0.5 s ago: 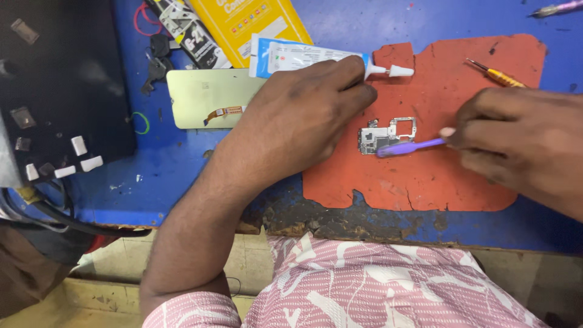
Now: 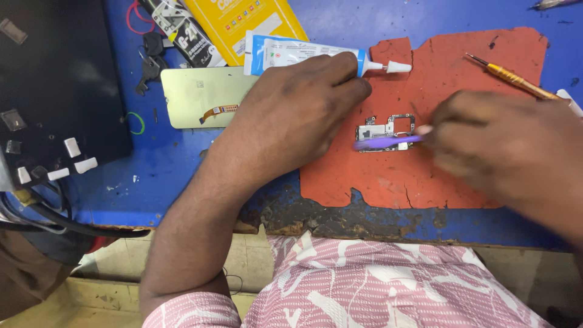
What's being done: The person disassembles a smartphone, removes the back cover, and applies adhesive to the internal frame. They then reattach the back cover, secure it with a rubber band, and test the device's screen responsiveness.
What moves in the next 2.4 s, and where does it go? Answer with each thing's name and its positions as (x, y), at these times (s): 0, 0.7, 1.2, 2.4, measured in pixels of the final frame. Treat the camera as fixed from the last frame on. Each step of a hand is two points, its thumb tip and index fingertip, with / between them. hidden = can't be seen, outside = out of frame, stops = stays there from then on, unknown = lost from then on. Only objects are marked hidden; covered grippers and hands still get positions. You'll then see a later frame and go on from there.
purple cleaning brush: (394, 141) (463, 111) (404, 129) (394, 117)
left hand: (341, 108)/(355, 94) (331, 109)/(348, 97) (335, 103)/(341, 97) (335, 94)/(345, 80)
right hand: (447, 150)/(444, 139) (473, 115)/(473, 108) (454, 129)/(457, 124) (437, 127)/(444, 123)

